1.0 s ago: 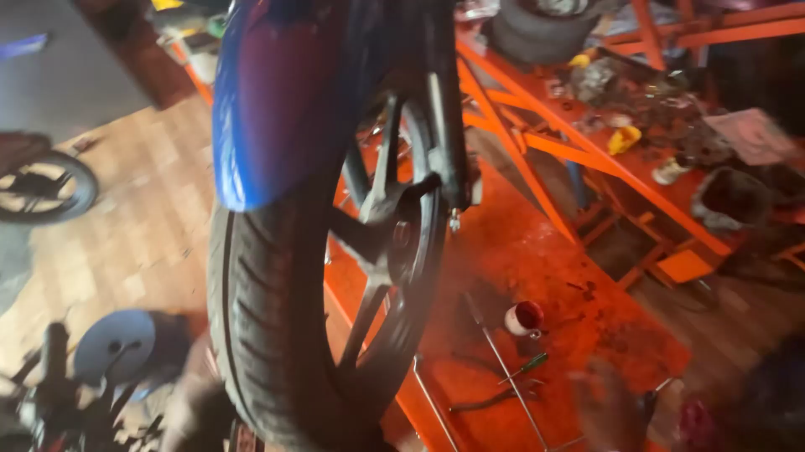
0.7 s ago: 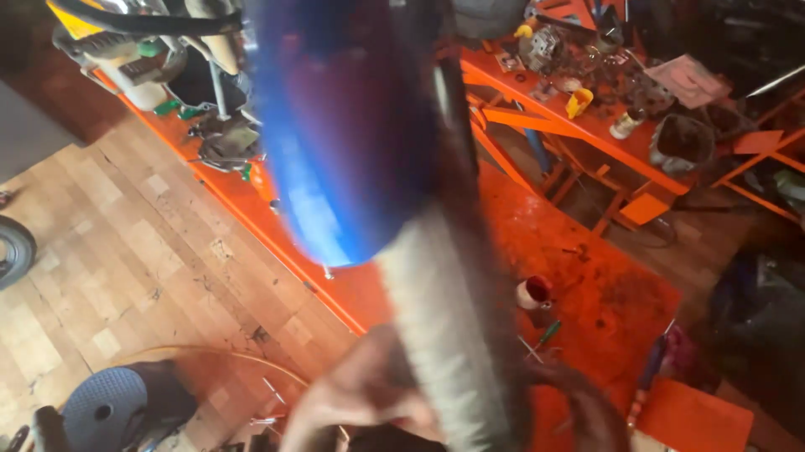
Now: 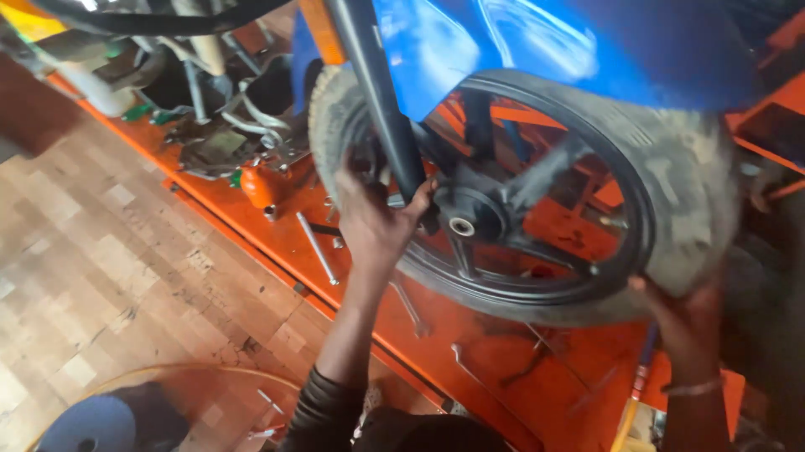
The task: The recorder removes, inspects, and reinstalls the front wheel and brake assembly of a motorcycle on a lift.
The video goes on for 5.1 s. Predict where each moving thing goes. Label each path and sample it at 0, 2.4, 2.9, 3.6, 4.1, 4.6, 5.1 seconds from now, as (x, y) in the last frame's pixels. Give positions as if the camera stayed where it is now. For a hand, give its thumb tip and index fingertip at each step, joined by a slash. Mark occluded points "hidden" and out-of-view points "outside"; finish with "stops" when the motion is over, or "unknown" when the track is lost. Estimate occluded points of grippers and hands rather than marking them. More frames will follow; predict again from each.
motorcycle front wheel: (491, 211) (484, 183) stops
front fork with blue fender: (491, 44) (394, 32) stops
long screwdriver with yellow shaft and green handle: hidden hidden (257, 243) (442, 332) (420, 349) (499, 352) (514, 363)
left hand: (429, 184)/(358, 158) (258, 192)/(240, 198) (258, 267)/(273, 279) (432, 349)/(429, 354) (402, 339)/(417, 341) (475, 380)/(479, 353) (497, 389)/(498, 381)

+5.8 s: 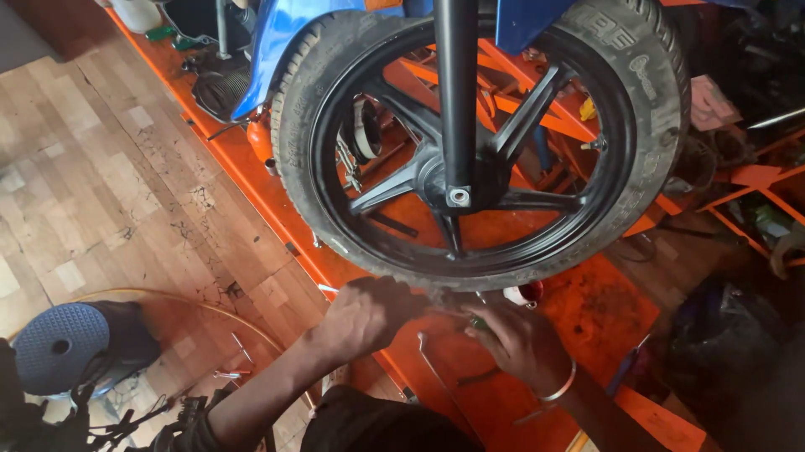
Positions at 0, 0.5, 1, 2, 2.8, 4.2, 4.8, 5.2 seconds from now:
motorcycle front wheel: (465, 166) (465, 166) (468, 149) (469, 152) (490, 153) (473, 149) stops
long screwdriver with yellow shaft and green handle: (455, 314) (465, 379) (473, 263) (470, 239) (465, 242) hidden hidden hidden
dirty grey rag: (438, 290) (438, 290) (438, 290) (438, 290) (438, 290) (446, 301) (464, 308) (471, 301)
left hand: (411, 313)/(427, 301) (450, 377)/(461, 371) (459, 186)/(407, 132) (450, 187)/(415, 130) (477, 217)/(426, 174) (443, 293)/(444, 285) (463, 300)/(465, 291) (465, 305)/(471, 297)
right hand: (476, 326)/(475, 308) (461, 385)/(462, 374) (475, 281)/(470, 272) (461, 259)/(444, 254) (470, 261)/(468, 244) (449, 302)/(457, 287) (472, 303)/(480, 288) (469, 318)/(475, 313)

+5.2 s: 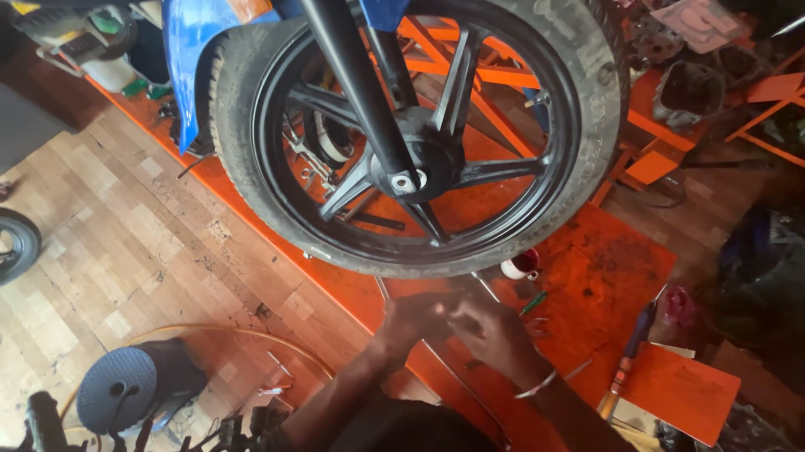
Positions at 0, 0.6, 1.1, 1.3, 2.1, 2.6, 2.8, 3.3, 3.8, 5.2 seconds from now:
motorcycle front wheel: (415, 153) (415, 153) (415, 153) (420, 163) (415, 160) (406, 165) (407, 169) (408, 161) (414, 167) (414, 160)
dirty grey rag: (455, 301) (447, 309) (435, 196) (429, 215) (447, 205) (431, 202) (414, 212) (410, 251) (437, 201) (460, 329)
left hand: (441, 308)/(452, 298) (428, 306)/(437, 297) (386, 256)/(369, 234) (382, 207)/(354, 168) (390, 205)/(357, 205) (387, 207)/(356, 208) (387, 209)/(358, 211) (385, 208)/(360, 209) (383, 203)/(363, 170) (455, 319)/(460, 315)
right hand: (450, 320)/(455, 314) (455, 304)/(448, 291) (418, 202)/(419, 188) (423, 213)/(427, 209) (434, 215)/(443, 205) (438, 210)/(421, 195) (422, 222)/(417, 202) (442, 242)/(432, 237) (414, 198)/(431, 198) (521, 295)/(518, 286)

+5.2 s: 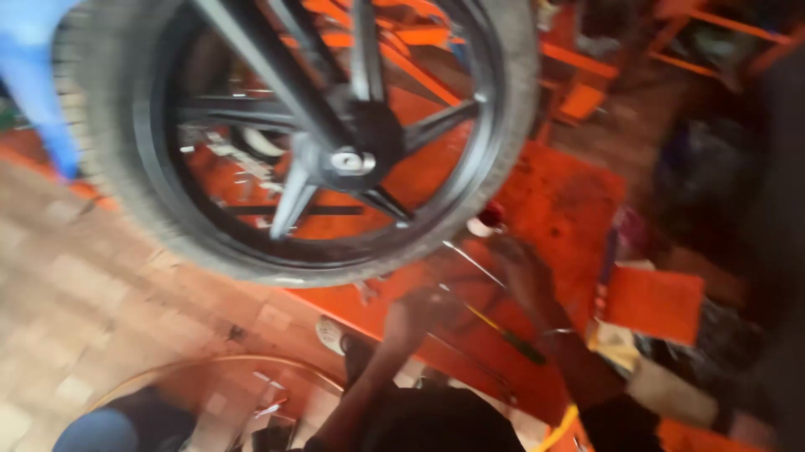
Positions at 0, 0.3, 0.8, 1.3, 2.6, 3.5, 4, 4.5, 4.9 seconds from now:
motorcycle front wheel: (346, 136) (346, 136) (354, 139) (357, 138) (353, 140) (362, 132) stops
dirty grey rag: (440, 305) (445, 327) (445, 327) (445, 327) hidden (457, 318) (432, 277) (465, 269) (537, 248)
left hand: (434, 295)/(439, 289) (417, 271)/(397, 244) (386, 178)/(288, 135) (387, 174)/(290, 136) (380, 179)/(287, 152) (420, 277)/(420, 264) (420, 278)/(424, 280) (417, 261)/(422, 257) (422, 264)/(422, 262)
right hand: (496, 256)/(491, 247) (513, 272)/(504, 253) (400, 206)/(392, 185) (405, 207)/(402, 182) (389, 201)/(390, 185) (467, 313)/(466, 295) (425, 280)/(426, 262) (472, 264)/(463, 255) (510, 235)/(512, 223)

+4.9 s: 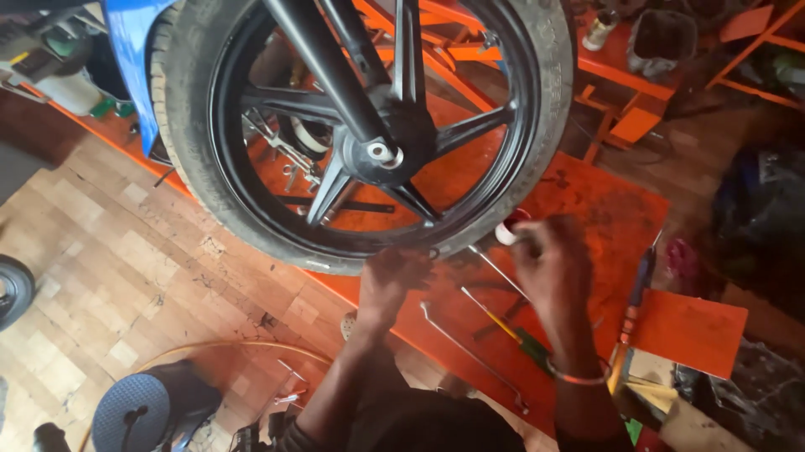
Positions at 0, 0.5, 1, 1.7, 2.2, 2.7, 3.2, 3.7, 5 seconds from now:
dirty grey rag: (528, 245) (443, 264) (478, 259) (432, 266) (440, 271) (438, 269) (418, 207) (354, 184) (361, 183)
left hand: (423, 262)/(424, 260) (438, 271)/(436, 271) (422, 257)/(425, 254) (422, 255)/(423, 251) (427, 272)/(435, 269) (425, 270)/(431, 277) (427, 288)/(424, 288) (391, 290)/(384, 288) (312, 261)/(299, 248)
right hand: (510, 236)/(513, 224) (448, 261)/(445, 252) (486, 252)/(486, 240) (443, 261)/(443, 259) (443, 265)/(436, 249) (463, 263)/(466, 251) (427, 205)/(433, 196) (367, 189)/(376, 164) (384, 177)/(383, 178)

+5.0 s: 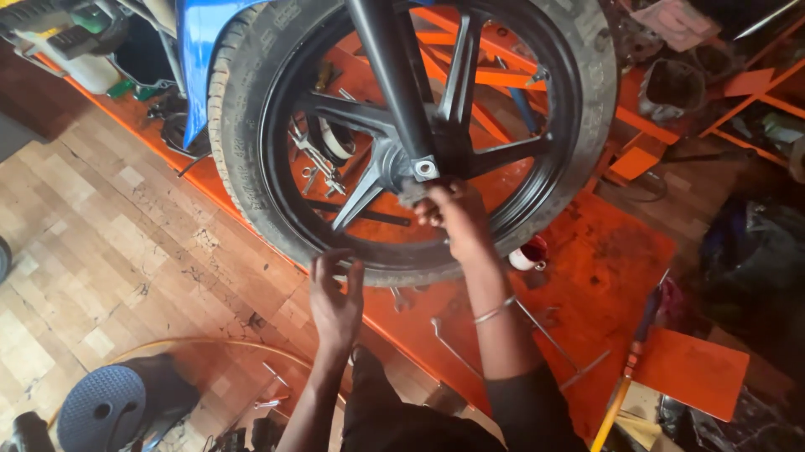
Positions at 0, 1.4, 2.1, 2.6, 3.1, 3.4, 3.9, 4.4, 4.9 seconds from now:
dirty grey rag: (415, 193) (434, 191) (432, 306) (471, 340) hidden hidden hidden hidden hidden
small white cup of red grease: (528, 254) (528, 254) (528, 254) (548, 256) (475, 305) (468, 309) (461, 315) (453, 302) (447, 294)
left hand: (360, 263)/(349, 249) (381, 293)/(380, 293) (434, 305)/(434, 300) (459, 316)/(456, 293) (487, 316)/(464, 268) (457, 325)/(456, 278) (432, 316)/(452, 286) (435, 316)/(442, 271) (421, 303)/(435, 261)
right hand: (433, 191)/(430, 191) (448, 184)/(451, 179) (475, 288)/(474, 277) (521, 264)/(556, 242) (480, 334)/(522, 308) (481, 342)/(491, 318) (454, 372)/(467, 333) (495, 381)/(462, 325) (476, 368)/(467, 321)

